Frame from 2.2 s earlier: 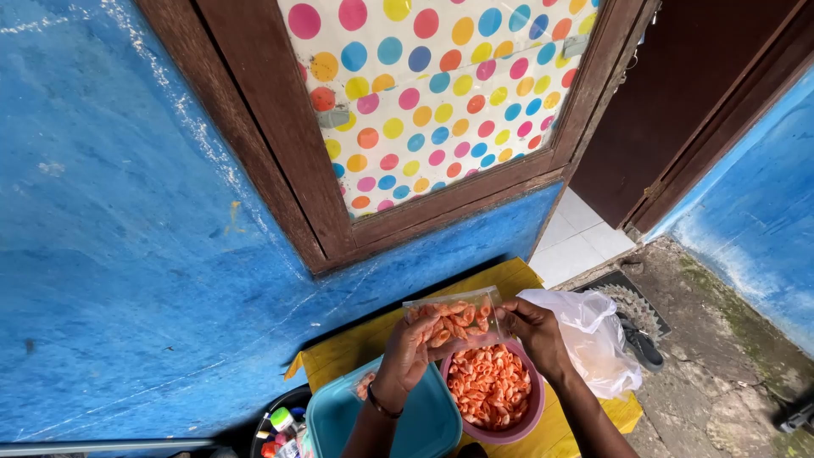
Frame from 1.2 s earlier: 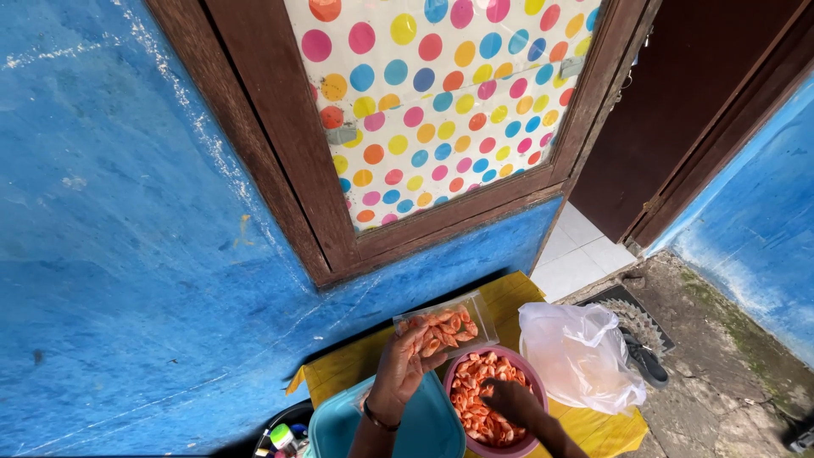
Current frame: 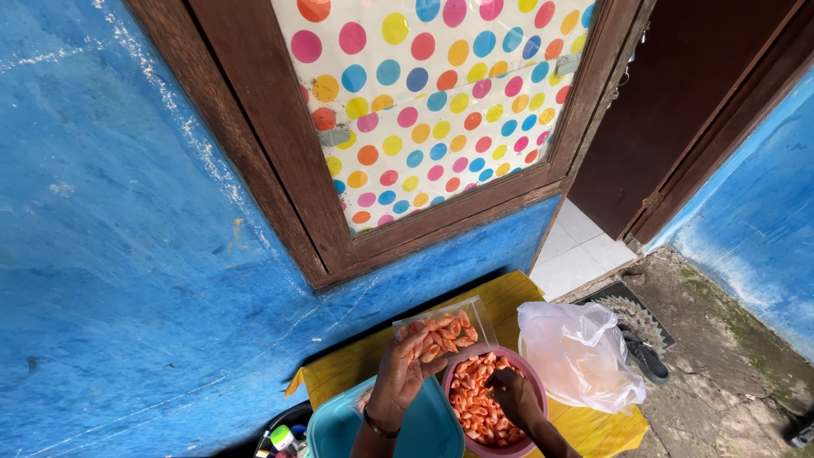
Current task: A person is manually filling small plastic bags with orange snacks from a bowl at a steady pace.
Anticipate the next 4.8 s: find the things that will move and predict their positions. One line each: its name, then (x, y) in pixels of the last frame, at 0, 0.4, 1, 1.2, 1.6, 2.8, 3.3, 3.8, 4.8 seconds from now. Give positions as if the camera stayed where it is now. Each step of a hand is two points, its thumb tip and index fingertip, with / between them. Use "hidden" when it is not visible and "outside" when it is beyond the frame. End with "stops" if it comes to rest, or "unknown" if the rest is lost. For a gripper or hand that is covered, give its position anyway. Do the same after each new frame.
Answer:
small clear bag of orange snacks: (446, 333) (449, 332) (453, 330) (455, 334) (462, 336) (463, 346) (460, 346) (459, 348) (454, 348)
left hand: (426, 330)/(424, 329) (432, 324)/(440, 320) (434, 323)/(439, 319) (439, 327)/(443, 322) (446, 331)/(442, 333) (447, 338)/(449, 334) (444, 337)/(447, 332) (445, 339)/(446, 336) (437, 342)/(441, 335)
right hand: (491, 391)/(487, 388) (519, 326)/(521, 310) (506, 318)/(509, 303) (510, 321)/(515, 305) (516, 323)/(516, 312) (498, 338)/(497, 347) (494, 340)/(500, 350) (496, 342)/(500, 349) (498, 330)/(500, 347)

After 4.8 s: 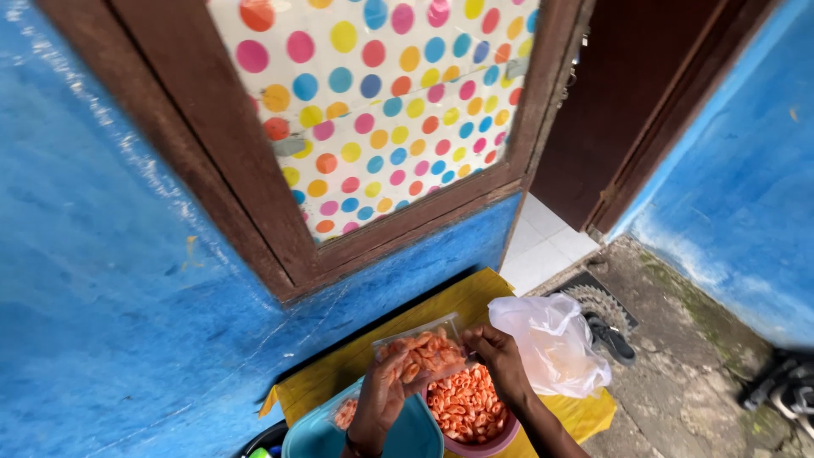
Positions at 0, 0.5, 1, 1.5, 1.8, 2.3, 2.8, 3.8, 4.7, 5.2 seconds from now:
small clear bag of orange snacks: (424, 354) (412, 348) (413, 345) (415, 342) (416, 338) (422, 345) (429, 353) (418, 343) (427, 346) (427, 345)
left hand: (407, 349)/(411, 341) (392, 343)/(390, 342) (395, 340)/(395, 338) (399, 336)/(398, 336) (395, 335)/(394, 332) (404, 338)/(403, 342) (413, 345)/(416, 336) (399, 339)/(400, 335) (412, 342)/(412, 338) (417, 346)/(418, 333)
right hand: (465, 332)/(468, 349) (453, 423)/(450, 398) (451, 430)/(445, 405) (461, 411)/(460, 410) (466, 363)/(465, 371) (473, 338)/(474, 336) (477, 344)/(477, 342) (469, 339)/(458, 334) stops

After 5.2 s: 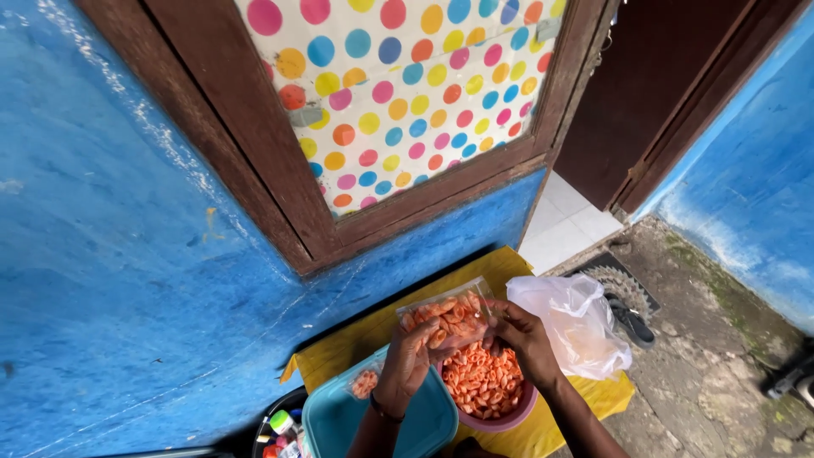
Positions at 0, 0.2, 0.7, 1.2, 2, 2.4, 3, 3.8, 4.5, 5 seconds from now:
small clear bag of orange snacks: (448, 319) (449, 320) (457, 325) (453, 329) (427, 321) (431, 319) (432, 316) (448, 310) (450, 313) (454, 318)
left hand: (438, 320)/(438, 308) (438, 321)/(439, 307) (446, 324)/(444, 319) (444, 327)/(441, 323) (416, 319)/(410, 319) (421, 320)/(418, 315) (422, 316)/(421, 316) (435, 313)/(432, 312) (437, 314)/(435, 310) (443, 322)/(439, 308)
right hand: (490, 319)/(478, 304) (488, 318)/(485, 323) (494, 312)/(499, 304) (490, 312)/(492, 324) (469, 416)/(472, 387) (476, 406)/(470, 381) (486, 336)/(480, 335) (501, 302)/(493, 306) (500, 315)/(495, 318) (497, 310)/(497, 317)

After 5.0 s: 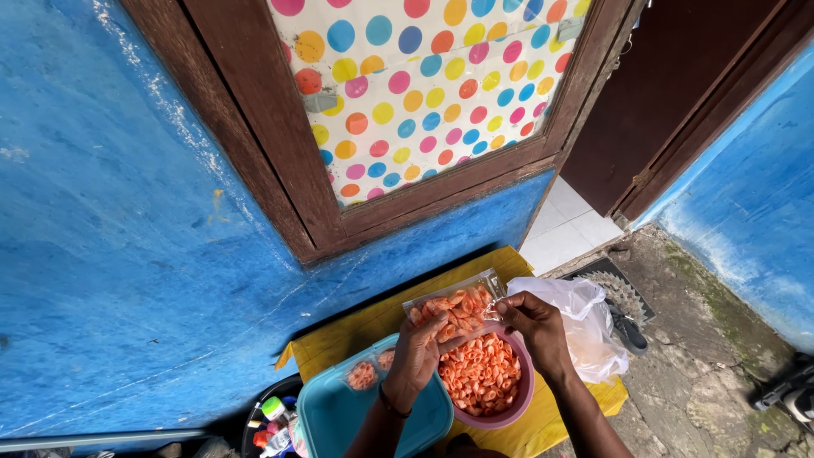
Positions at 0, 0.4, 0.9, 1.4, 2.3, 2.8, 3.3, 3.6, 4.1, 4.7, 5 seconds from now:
small clear bag of orange snacks: (455, 312) (462, 323) (469, 366) (469, 370) (416, 317) (347, 381) (355, 400) (346, 401) (345, 391) stops
left hand: (444, 316)/(441, 302) (428, 300)/(435, 288) (476, 339)/(481, 330) (478, 331)/(476, 336) (404, 305)/(408, 296) (337, 379)/(337, 371) (335, 392)/(335, 390) (334, 393)/(336, 393) (333, 384)/(332, 378) (329, 388)/(329, 379) (326, 388)/(325, 376)
right hand: (500, 306)/(500, 313) (505, 311)/(506, 311) (489, 341)/(494, 346) (485, 343)/(491, 348) (484, 323)/(479, 299) (484, 344)/(480, 333) (480, 355)/(475, 344) (479, 355)/(473, 344) (479, 366)/(476, 358) (613, 343)/(604, 336) (589, 342)/(577, 334)

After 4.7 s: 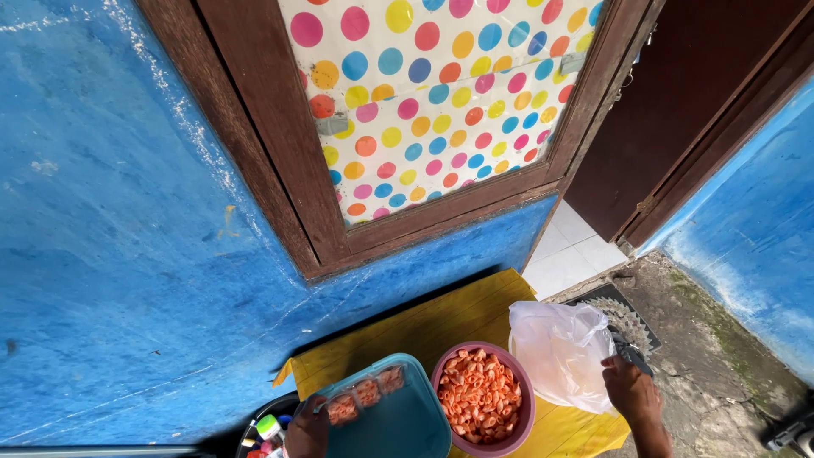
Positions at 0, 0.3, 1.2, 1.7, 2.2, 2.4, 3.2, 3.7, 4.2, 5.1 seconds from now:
empty small clear plastic bag: hidden hidden hidden hidden (602, 353) (503, 324) (477, 341) (484, 353) (482, 357) (491, 370)
left hand: (325, 406)/(326, 397) (323, 406)/(323, 393) (331, 381)/(332, 371) (344, 371)/(347, 363) (412, 349)/(411, 336) (456, 330)/(466, 330) (468, 318)/(504, 324) (457, 319)/(496, 316) (463, 320)/(510, 348) (469, 325)/(520, 337)
right hand: (613, 369)/(605, 363) (590, 368)/(577, 360) (573, 339)/(581, 337) (576, 345)/(576, 339) (604, 344)/(602, 334) (527, 349)/(522, 336) (509, 321)/(506, 298) (502, 333)/(501, 307) (499, 341)/(501, 310) (509, 346)/(505, 319)

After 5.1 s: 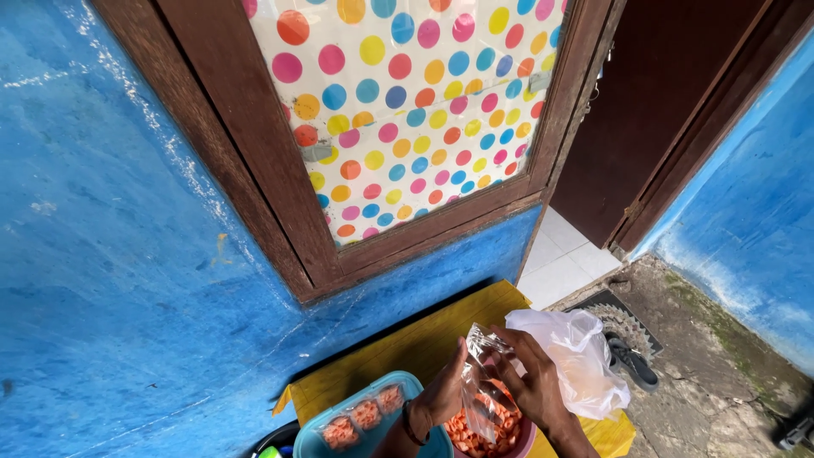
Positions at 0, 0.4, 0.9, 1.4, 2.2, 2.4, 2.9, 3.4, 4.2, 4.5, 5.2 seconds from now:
empty small clear plastic bag: (483, 380) (481, 386) (468, 385) (471, 357) (453, 334) (457, 323) (452, 317) (449, 317) (446, 317) (443, 324) (440, 342)
left hand: (458, 337)/(510, 346) (481, 390)/(459, 337) (464, 350)/(500, 366) (454, 335)/(484, 362) (446, 306)/(457, 308) (454, 305)/(454, 296) (444, 308)/(451, 282) (444, 306)/(449, 281) (447, 316)/(452, 291) (440, 319)/(448, 296) (451, 320)/(443, 318)
right hand: (499, 355)/(494, 328) (498, 360)/(491, 336) (490, 359)/(492, 359) (486, 351)/(486, 341) (479, 363)/(476, 349) (486, 358)/(476, 340) (470, 376)/(465, 345) (458, 380)/(459, 339) (486, 363)/(465, 318) (486, 361)/(457, 330) (445, 387)/(444, 351)

